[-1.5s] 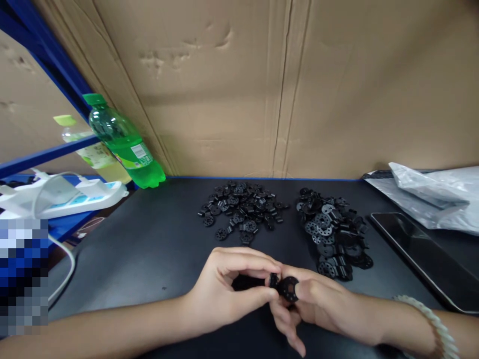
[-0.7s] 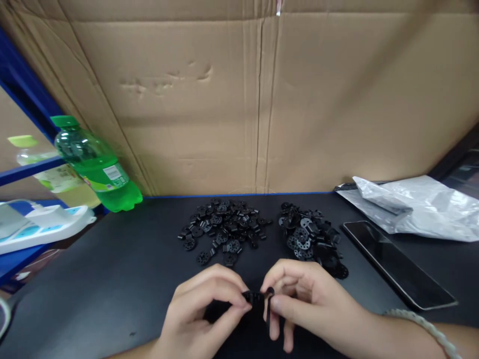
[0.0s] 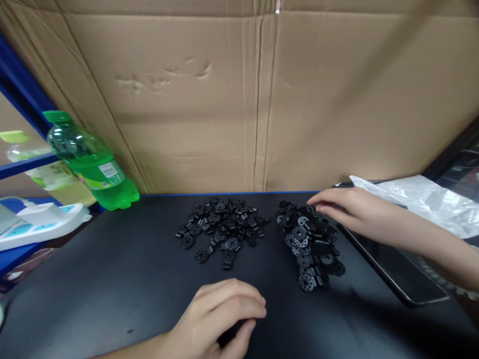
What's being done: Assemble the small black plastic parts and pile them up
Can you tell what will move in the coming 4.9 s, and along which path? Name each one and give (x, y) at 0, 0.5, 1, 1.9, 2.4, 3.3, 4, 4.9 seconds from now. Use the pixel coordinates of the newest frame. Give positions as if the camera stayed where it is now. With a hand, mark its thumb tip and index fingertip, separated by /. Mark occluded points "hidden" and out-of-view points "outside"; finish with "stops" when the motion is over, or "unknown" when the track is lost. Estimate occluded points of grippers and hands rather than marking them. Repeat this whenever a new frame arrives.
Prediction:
black plastic hinged clip: (228, 259) (232, 277) (236, 294) (256, 315) (262, 312) (246, 292) (251, 298) (308, 212)
left hand: (245, 316)/(267, 319) (235, 286)/(239, 275) (250, 302)/(253, 282) (270, 331)/(274, 310) (272, 329)/(273, 306) (243, 280)/(227, 276) (241, 283)/(226, 285) (246, 294)/(248, 294)
right hand: (319, 205)/(308, 209) (275, 308)/(292, 331) (264, 303)/(268, 319) (255, 317)/(251, 318) (260, 304)/(258, 322) (259, 325)/(245, 306) (265, 346)/(248, 297) (317, 209)/(306, 210)

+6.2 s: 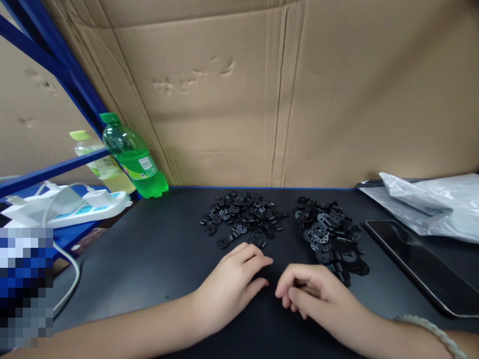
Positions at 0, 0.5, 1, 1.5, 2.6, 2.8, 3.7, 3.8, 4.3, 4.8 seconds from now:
black plastic hinged clip: hidden (277, 289) (278, 295) (282, 298) (272, 276) (272, 276) (339, 206) (335, 209) hidden hidden
left hand: (266, 279)/(280, 265) (286, 306)/(289, 284) (288, 309)/(292, 291) (291, 316)/(294, 294) (267, 265)/(258, 258) (266, 266)/(259, 259) (279, 294)/(280, 300) (283, 301)/(283, 311) (273, 291)/(269, 297) (269, 289)/(272, 271)
right hand: (285, 294)/(280, 301) (277, 293)/(262, 285) (276, 294)/(262, 297) (280, 288)/(267, 305) (283, 307)/(260, 284) (287, 313)/(262, 270) (350, 199)/(342, 199) (345, 204)/(334, 204) (337, 218)/(318, 210) (297, 273)/(282, 270)

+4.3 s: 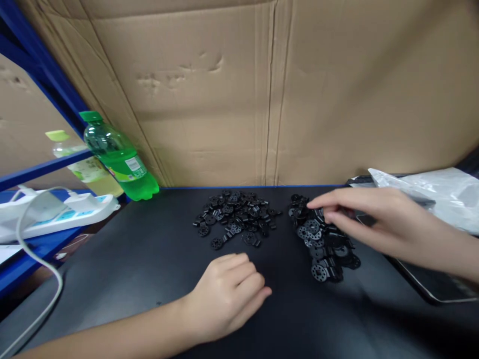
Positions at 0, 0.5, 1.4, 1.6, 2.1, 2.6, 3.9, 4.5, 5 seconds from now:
black plastic hinged clip: hidden hidden (267, 277) (270, 286) (272, 290) (268, 278) (327, 254) hidden hidden
left hand: (268, 290)/(264, 296) (264, 289)/(266, 271) (272, 288)/(284, 270) (278, 302)/(285, 278) (282, 311)/(285, 285) (265, 266)/(266, 259) (258, 322)/(292, 335) (270, 311)/(291, 312) (250, 267)/(251, 264)
right hand: (329, 215)/(309, 208) (290, 271)/(276, 269) (270, 287)/(252, 270) (270, 289)/(251, 269) (272, 288)/(255, 286) (272, 293)/(254, 270) (335, 254)/(326, 253) (331, 194)/(324, 187) (350, 181)/(346, 177)

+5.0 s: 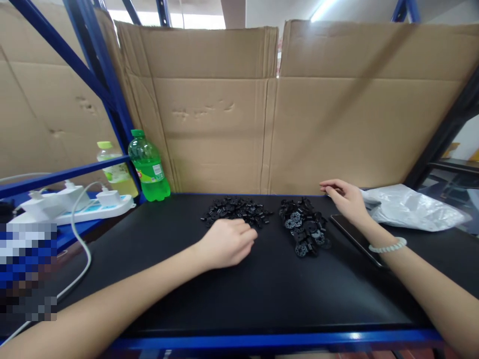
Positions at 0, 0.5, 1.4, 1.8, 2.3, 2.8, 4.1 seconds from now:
black plastic hinged clip: hidden (223, 229) (278, 241) (278, 240) (280, 241) (274, 233) hidden
left hand: (249, 244)/(249, 244) (225, 235)/(226, 229) (276, 249)/(292, 239) (278, 245)/(288, 236) (284, 250)/(287, 236) (267, 233)/(274, 223) (273, 250)/(288, 249)
right hand: (321, 185)/(320, 183) (331, 185)/(325, 183) (274, 244)/(268, 247) (272, 245)/(267, 239) (280, 250)/(269, 246) (275, 243)/(265, 242) (323, 236)/(307, 232)

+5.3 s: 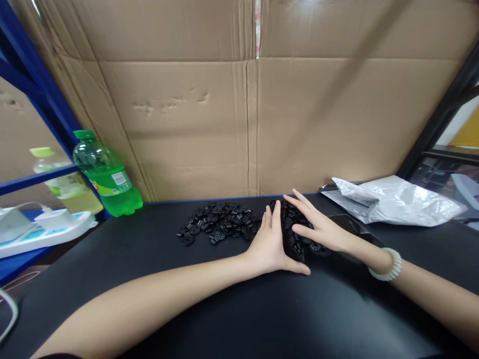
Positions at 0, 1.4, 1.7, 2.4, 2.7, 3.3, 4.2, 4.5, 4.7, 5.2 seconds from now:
black plastic hinged clip: hidden hidden (217, 239) (248, 264) (259, 277) (257, 275) (255, 268) (258, 266) (256, 269) (263, 264)
left hand: (311, 279)/(277, 202) (228, 254)/(232, 254) (223, 245)/(221, 229) (252, 273)/(258, 259) (261, 284)/(270, 267) (257, 283)/(268, 267) (246, 266)/(245, 267) (242, 259)/(246, 262) (243, 263)/(248, 268) (246, 265)/(251, 273)
right hand: (292, 228)/(285, 198) (286, 303)/(267, 311) (256, 310)/(248, 325) (258, 264)/(242, 268) (256, 267)/(245, 278) (255, 278)/(242, 277) (254, 284)/(243, 272) (264, 281)/(247, 277) (282, 287)/(252, 284) (269, 258)/(267, 260)

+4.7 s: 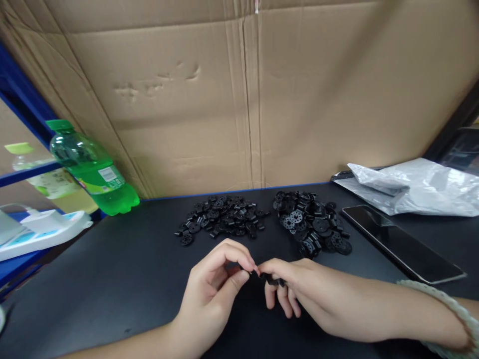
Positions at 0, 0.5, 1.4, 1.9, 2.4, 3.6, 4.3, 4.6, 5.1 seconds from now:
left hand: (248, 268)/(254, 277) (251, 272)/(259, 283) (264, 289)/(266, 257) (270, 317)/(286, 260) (257, 291)/(279, 266) (266, 287)/(275, 266) (268, 288)/(278, 266) (272, 291)/(279, 264) (273, 293)/(276, 263)
right hand: (296, 297)/(260, 294) (280, 264)/(278, 265) (275, 280)/(298, 310) (297, 332)/(336, 346) unknown

